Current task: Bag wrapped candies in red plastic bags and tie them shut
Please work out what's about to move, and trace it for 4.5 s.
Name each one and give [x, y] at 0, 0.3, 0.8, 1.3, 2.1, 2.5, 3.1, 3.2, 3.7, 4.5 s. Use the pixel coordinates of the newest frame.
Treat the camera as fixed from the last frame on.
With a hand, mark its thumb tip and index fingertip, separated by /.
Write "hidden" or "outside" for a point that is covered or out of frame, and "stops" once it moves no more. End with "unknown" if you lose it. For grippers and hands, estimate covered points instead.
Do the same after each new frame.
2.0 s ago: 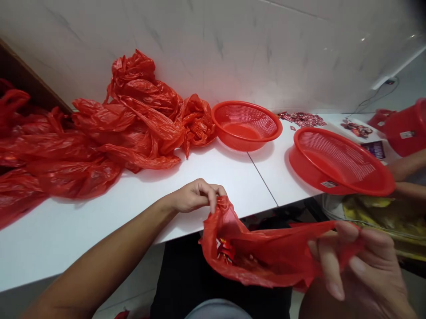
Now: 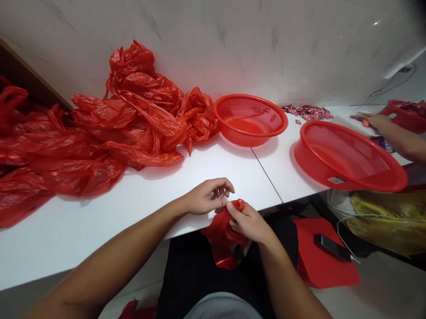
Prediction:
red plastic bag of candies: [223, 229] [237, 224] [235, 227] [229, 227] [246, 249] [228, 288] outside stops
red plastic bag: [150, 131] [150, 131] [150, 131] [150, 131] [150, 131] [150, 131] [150, 131] [150, 131] [220, 185] [230, 188]
left hand: [229, 206]/[234, 197] [234, 209]/[231, 207] [237, 216]/[247, 199] [232, 201]/[231, 208] [255, 226]/[247, 235] unknown
right hand: [224, 202]/[231, 220] [237, 193]/[232, 211] [249, 207]/[234, 201] [243, 220]/[238, 214] [266, 283]/[264, 285] [253, 279]/[239, 266] [243, 196]/[240, 195] [243, 196]/[240, 195] [246, 194]/[241, 192] [258, 190]/[253, 180]

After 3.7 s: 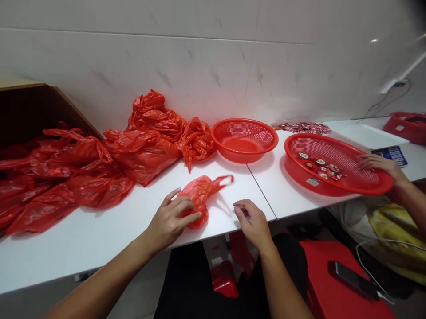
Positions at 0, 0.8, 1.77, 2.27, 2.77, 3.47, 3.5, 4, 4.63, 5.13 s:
red plastic bag: [198, 197] [201, 199] [211, 213] [225, 197] [222, 197] [224, 205] [223, 205] [215, 202] [213, 197] [205, 197]
large red plastic colander: [334, 167] [334, 167] [334, 167] [334, 167] [323, 150] [283, 139] [279, 136] [237, 150] [325, 117] [326, 161]
bunch of red and white wrapped candies: [322, 167] [322, 167] [322, 167] [322, 167] [314, 151] [264, 171] [262, 169] [224, 185] [222, 192] [222, 192]
left hand: [187, 213]/[202, 217] [194, 231]/[214, 221] [207, 219]/[208, 201] [213, 209]/[217, 186] [212, 211]/[215, 186] [218, 217]/[222, 188] [218, 217]/[222, 188] [216, 215]/[217, 181] [215, 212]/[216, 181] [208, 188]/[207, 179]
right hand: [237, 208]/[234, 207] [242, 204]/[239, 195] [225, 211]/[230, 195] [271, 178]/[275, 179] [319, 178]/[316, 178] [281, 195]/[280, 197] [277, 194]/[277, 199] [258, 193]/[259, 193] [302, 184]/[303, 186] [319, 179]/[309, 177]

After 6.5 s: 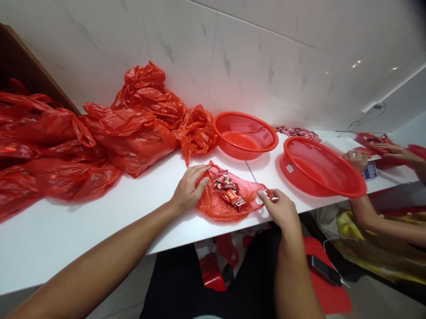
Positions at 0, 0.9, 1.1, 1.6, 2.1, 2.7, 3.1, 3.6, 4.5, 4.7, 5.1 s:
red plastic bag: [228, 197] [231, 187] [222, 168] [197, 169] [201, 148] [203, 166] [209, 159] [205, 161] [200, 157] [199, 145] [215, 172]
bunch of red and white wrapped candies: [228, 191] [231, 200] [220, 186] hidden hidden hidden hidden hidden hidden hidden hidden
left hand: [208, 178]/[212, 169] [201, 142]/[198, 133] [185, 100]/[177, 80] [206, 117]/[208, 115] [203, 127]/[201, 121] [212, 118]/[221, 121] [206, 135]/[213, 132] [205, 132]/[212, 125] unknown
right hand: [260, 191]/[265, 195] [284, 155]/[280, 159] [309, 119]/[302, 120] [181, 141]/[186, 141] [205, 101]/[199, 125] [223, 130]/[213, 131] [209, 126]/[200, 134] [205, 119]/[192, 116] [233, 133]/[233, 145] [229, 119]/[228, 134] [225, 106]/[214, 136]

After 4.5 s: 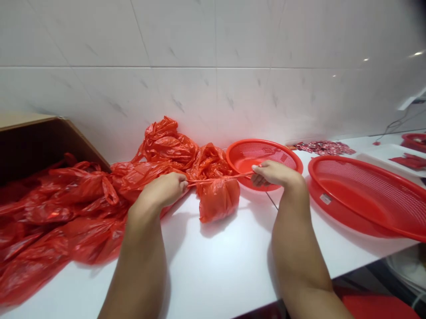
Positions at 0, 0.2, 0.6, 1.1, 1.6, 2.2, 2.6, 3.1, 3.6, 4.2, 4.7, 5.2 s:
red plastic bag: [218, 198] [216, 191] [238, 239] hidden hidden hidden hidden hidden hidden hidden hidden hidden
red plastic bag: hidden hidden hidden hidden hidden [210, 167] [198, 146] [196, 126] [227, 217] [216, 214] [222, 217] [223, 220]
right hand: [250, 167]/[253, 181] [245, 158]/[246, 173] [239, 162]/[232, 189] [360, 193]/[310, 209] [410, 179]/[357, 190] [233, 201]/[230, 185] [225, 211]/[226, 179] [226, 202]/[229, 178] [256, 183]/[239, 187] [241, 224]/[233, 195] [236, 206]/[237, 194] [242, 219]/[239, 214]

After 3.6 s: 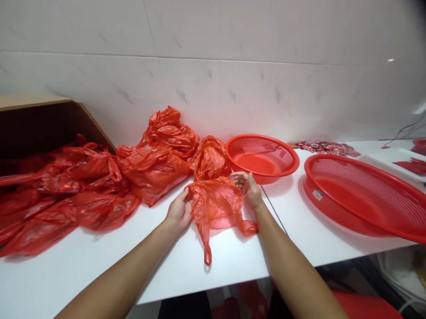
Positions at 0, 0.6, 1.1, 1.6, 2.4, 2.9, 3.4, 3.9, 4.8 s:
red plastic bag: [217, 204] [207, 200] [212, 203] [213, 206] [225, 221] [236, 233] [238, 231] [243, 230] [246, 230]
large red plastic colander: [365, 198] [365, 198] [365, 198] [365, 198] [365, 198] [365, 198] [365, 198] [365, 198] [384, 196]
bunch of red wrapped candies: hidden hidden hidden hidden hidden hidden [350, 206] [350, 206] [355, 218]
left hand: [191, 190]/[195, 188] [184, 188]/[175, 185] [217, 218]/[220, 223] [216, 232]/[210, 212] [210, 245]/[211, 224] [217, 258]/[225, 222] [226, 232]/[230, 223] [234, 246]/[235, 214] [233, 245]/[234, 213]
right hand: [247, 174]/[231, 177] [230, 212]/[226, 185] [226, 193]/[229, 184] [228, 203]/[225, 198] [245, 237]/[234, 209] [257, 240]/[255, 229] [241, 246]/[247, 216] [286, 227]/[296, 226] [360, 235]/[364, 234]

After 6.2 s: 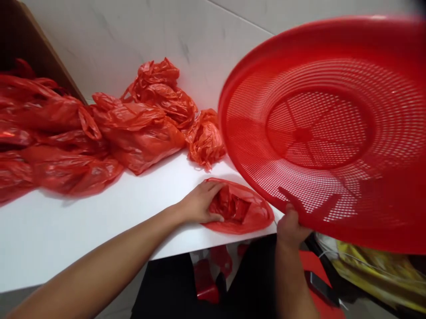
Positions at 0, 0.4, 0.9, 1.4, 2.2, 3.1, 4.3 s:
red plastic bag: [238, 208] [237, 208] [233, 206] [242, 200] [252, 210] [249, 213] [247, 129]
large red plastic colander: [326, 133] [349, 182] [327, 186] stops
bunch of red wrapped candies: [230, 206] [230, 206] [230, 206] [238, 202] [239, 213] [238, 216] [249, 134]
left hand: [225, 221]/[227, 185] [219, 207]/[228, 193] [217, 193]/[219, 173] [211, 174]/[208, 168] [204, 184]/[210, 163] [208, 191]/[213, 169] [228, 149]/[224, 53]
right hand: [291, 205]/[297, 202] [330, 209]/[329, 202] [312, 204]/[310, 202] [291, 195]/[295, 184] [304, 210]/[303, 205] [291, 210]/[289, 192] [313, 94]/[288, 90]

